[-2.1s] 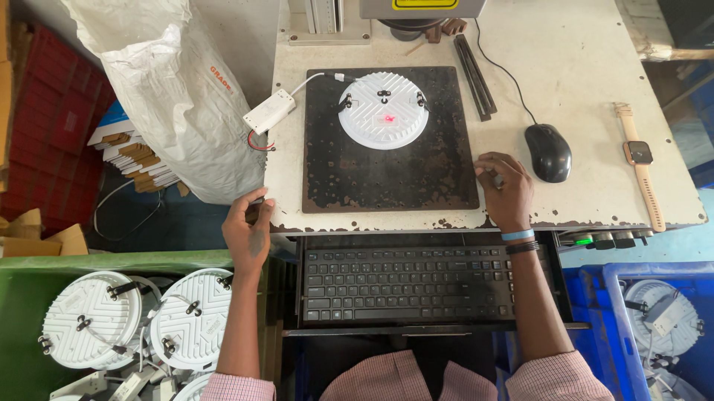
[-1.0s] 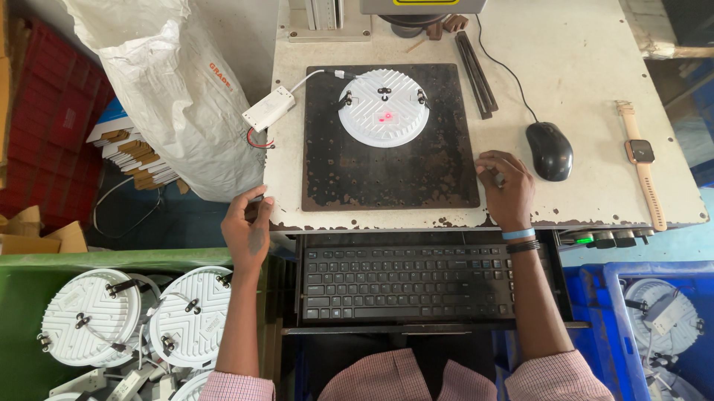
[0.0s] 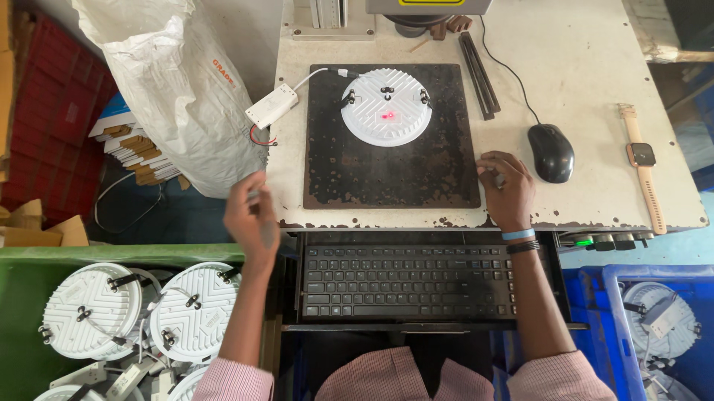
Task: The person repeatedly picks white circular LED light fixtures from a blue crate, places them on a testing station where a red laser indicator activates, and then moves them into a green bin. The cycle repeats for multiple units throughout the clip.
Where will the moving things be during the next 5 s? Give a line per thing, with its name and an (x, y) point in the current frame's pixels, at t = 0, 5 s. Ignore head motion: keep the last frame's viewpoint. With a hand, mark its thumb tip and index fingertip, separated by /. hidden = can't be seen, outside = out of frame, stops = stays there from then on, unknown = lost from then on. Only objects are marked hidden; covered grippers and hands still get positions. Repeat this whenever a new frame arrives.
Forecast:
left hand: (264, 186)/(260, 173) (275, 197)/(264, 180)
right hand: (479, 171)/(479, 164) outside

